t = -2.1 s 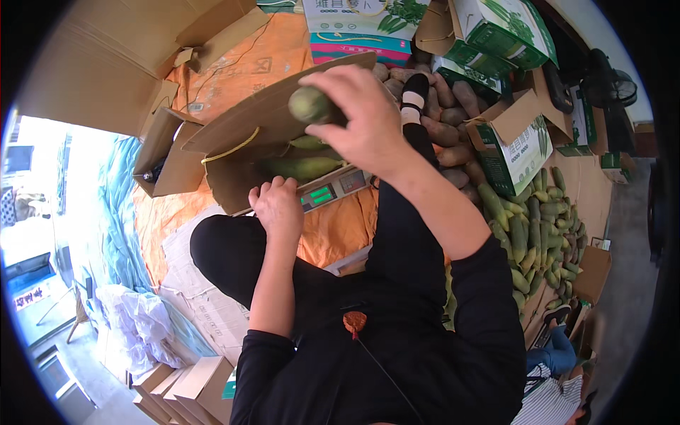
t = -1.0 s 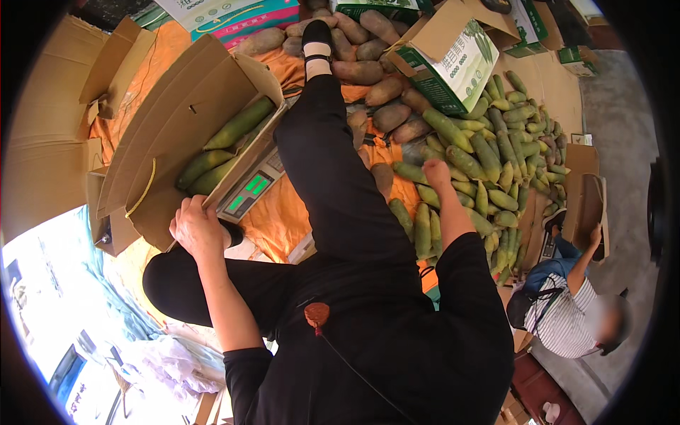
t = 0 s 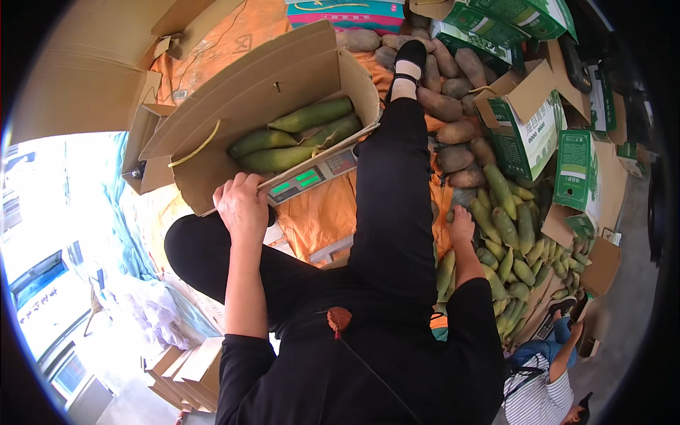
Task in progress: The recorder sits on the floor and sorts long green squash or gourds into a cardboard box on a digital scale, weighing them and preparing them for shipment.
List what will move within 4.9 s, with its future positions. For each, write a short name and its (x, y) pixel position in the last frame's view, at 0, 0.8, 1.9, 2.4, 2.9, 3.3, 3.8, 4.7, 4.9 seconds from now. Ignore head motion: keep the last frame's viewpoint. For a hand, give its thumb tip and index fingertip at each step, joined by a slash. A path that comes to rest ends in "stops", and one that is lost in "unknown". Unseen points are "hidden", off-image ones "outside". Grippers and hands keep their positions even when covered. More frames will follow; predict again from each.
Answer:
tapered green gourd with thin tail: (457, 218) (497, 112) (259, 146) stops
long thick green gourd: hidden hidden (508, 230) (508, 230) (508, 230) (508, 230) (500, 243) (496, 133) (390, 82)
left hand: (264, 188)/(259, 184) (243, 174)/(224, 163) (232, 166)/(221, 153) (229, 164)/(219, 152) (225, 167)/(217, 154) (219, 169)/(215, 157) (219, 168)/(216, 155) (251, 166)/(251, 166) (252, 164)/(253, 164)
right hand: (449, 224)/(455, 210) (523, 141)/(553, 119) (462, 171)/(464, 166) (474, 223)/(476, 221) (495, 221)/(500, 205) (497, 224)/(498, 213) (491, 235)/(489, 220) (545, 170)/(568, 137) (491, 99)/(487, 58)

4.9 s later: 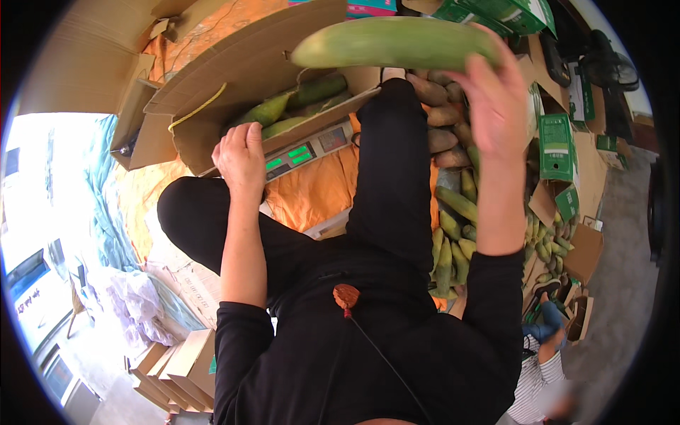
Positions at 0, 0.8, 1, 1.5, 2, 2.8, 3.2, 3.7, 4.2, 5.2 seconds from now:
long thick green gourd: (395, 46) (305, 99) stops
pale green gourd: hidden (431, 250) (431, 250) (431, 245) (441, 248) (390, 40) (242, 113) (264, 134) stops
left hand: (254, 125)/(253, 128) (247, 123)/(249, 127) (240, 126)/(243, 130) (243, 128)/(246, 132) (243, 128)/(245, 129) (218, 134)/(224, 132) (210, 134)/(210, 129) (204, 138)/(198, 134) (202, 140)/(193, 136) (176, 148)/(170, 154)
right hand: (477, 58)/(473, 31) (437, 238)/(443, 236) (426, 250)/(436, 251) (422, 255)/(427, 259) (442, 246)/(440, 250) (419, 82)/(416, 43) (278, 112)/(269, 84) (463, 146)/(465, 138) (449, 232)/(452, 235) (391, 53)/(403, 57)

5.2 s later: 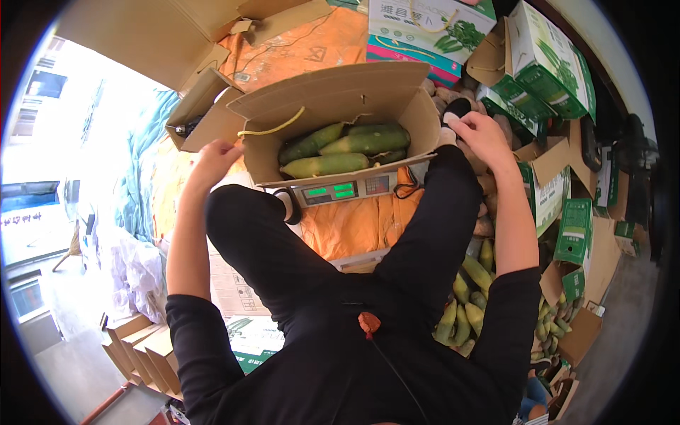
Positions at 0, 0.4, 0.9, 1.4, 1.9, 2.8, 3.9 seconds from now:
cardboard box with yellow rope handle: (335, 127) (338, 129) (334, 122) (214, 130) (206, 274) (264, 329) (264, 329)
tapered green gourd with thin tail: (311, 142) (310, 144) (303, 143) (217, 148) (213, 281) hidden hidden
long thick green gourd: (367, 142) (363, 143) (357, 140) (254, 129) (232, 256) (242, 291) hidden
pale green gourd: (325, 165) (323, 166) (315, 161) (220, 173) (221, 293) (232, 313) hidden
left hand: (242, 149)/(232, 151) (266, 149)/(250, 156) (254, 145)/(244, 148) (169, 186)/(168, 193) (190, 319)/(189, 322) (173, 303)/(164, 294) (279, 243)/(280, 241)
right hand: (453, 124)/(461, 129) (425, 122)/(436, 131) (428, 111)/(437, 116) (309, 75)/(331, 78) (239, 227)/(247, 218) (228, 247)/(235, 240) (540, 240)/(542, 239)

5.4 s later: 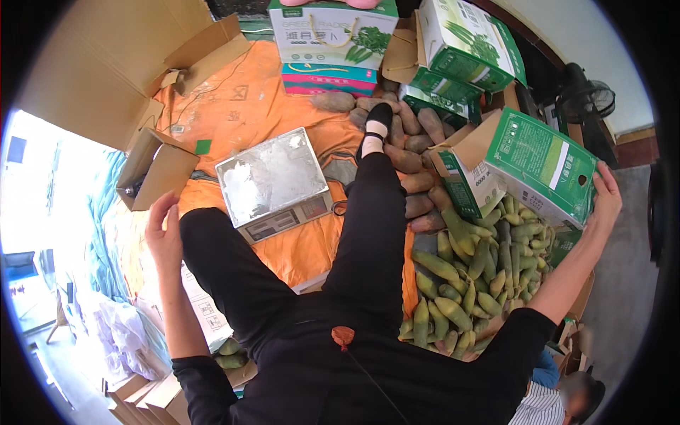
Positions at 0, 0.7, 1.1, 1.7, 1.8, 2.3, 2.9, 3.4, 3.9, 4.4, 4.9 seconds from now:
green and white printed carton: (542, 170) (148, 177) (194, 183) (209, 178) (205, 179) (205, 190) (241, 157) (242, 159) (258, 166) (253, 159) (265, 167)
left hand: (173, 207)/(172, 195) (184, 207)/(182, 192) (188, 207)/(172, 183) (256, 195)/(245, 151) (271, 182)/(258, 144) (281, 179)/(264, 178) (232, 204)/(230, 172) (234, 197)/(241, 184) (228, 210)/(220, 171) (206, 201)/(183, 158) (214, 220)/(203, 183)
right hand: (596, 174)/(599, 165) (317, 121)/(307, 128) (331, 155)/(328, 157) (329, 186)/(325, 187) (320, 204)/(316, 205) (270, 251)/(272, 249) (317, 215)/(306, 196) (405, 178)/(402, 161) (421, 211)/(420, 205) (414, 248)/(415, 243) (409, 263)/(409, 260)

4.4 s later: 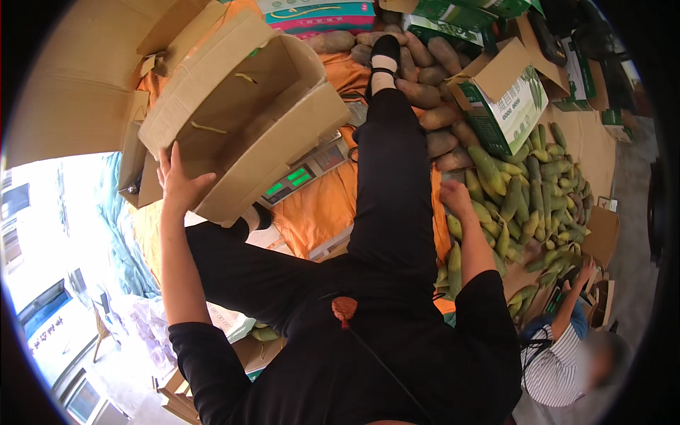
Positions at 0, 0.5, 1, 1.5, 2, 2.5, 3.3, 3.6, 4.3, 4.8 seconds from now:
green and white printed carton: (244, 122) (255, 129) (246, 125) (248, 123) (253, 125) (252, 132) stops
slender green gourd: hidden hidden hidden hidden (427, 244) (420, 233) (421, 45) (240, 109) hidden hidden
left hand: (207, 178)/(171, 142) (218, 197)/(198, 161) (221, 201)/(222, 189) (215, 200)/(217, 188) (211, 195)/(210, 192) (222, 194)/(224, 172) (235, 193)/(241, 178) (235, 192)/(240, 176) (232, 194)/(236, 177) (230, 194)/(233, 178)
right hand: (442, 189)/(442, 183) (437, 205)/(437, 201) (417, 202)/(427, 196) (407, 202)/(425, 192) (425, 211)/(438, 203) (414, 239)/(425, 225) (435, 67)/(461, 21) (239, 118)/(249, 77) (363, 90)/(363, 76) (464, 204)/(467, 197)

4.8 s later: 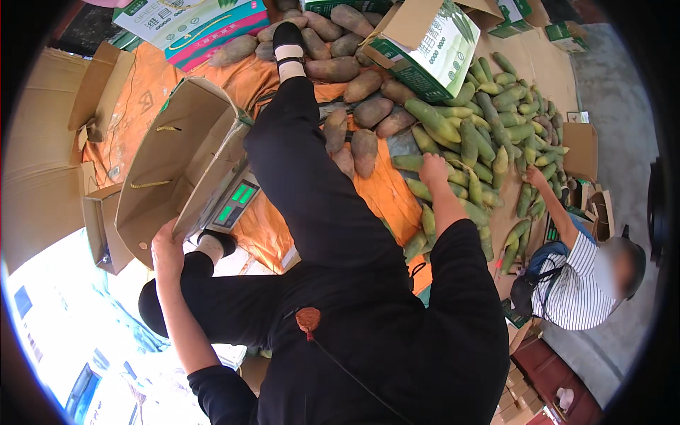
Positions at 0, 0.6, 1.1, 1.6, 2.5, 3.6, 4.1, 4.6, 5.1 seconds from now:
green gourd with yellowish tip: (420, 165) (422, 176) (407, 171) (359, 46) (192, 206) (190, 177) stops
yellow-green gourd: hidden hidden hidden hidden hidden (447, 213) (449, 216) (447, 172) (221, 61)
left hand: (181, 235)/(179, 219) (181, 238)/(181, 222) (183, 237)/(188, 222) (190, 240)/(192, 220) (189, 235)/(195, 221) (178, 234)/(177, 217) (180, 234)/(181, 216) (181, 232)/(187, 214) (183, 232)/(187, 213)
right hand: (423, 165)/(425, 157) (416, 170)/(415, 163) (407, 180)/(407, 165) (344, 78)/(352, 20) (178, 208)/(164, 195) (451, 210)/(451, 190) (453, 214)/(453, 205) (447, 170)/(461, 148) (245, 79)/(236, 11)

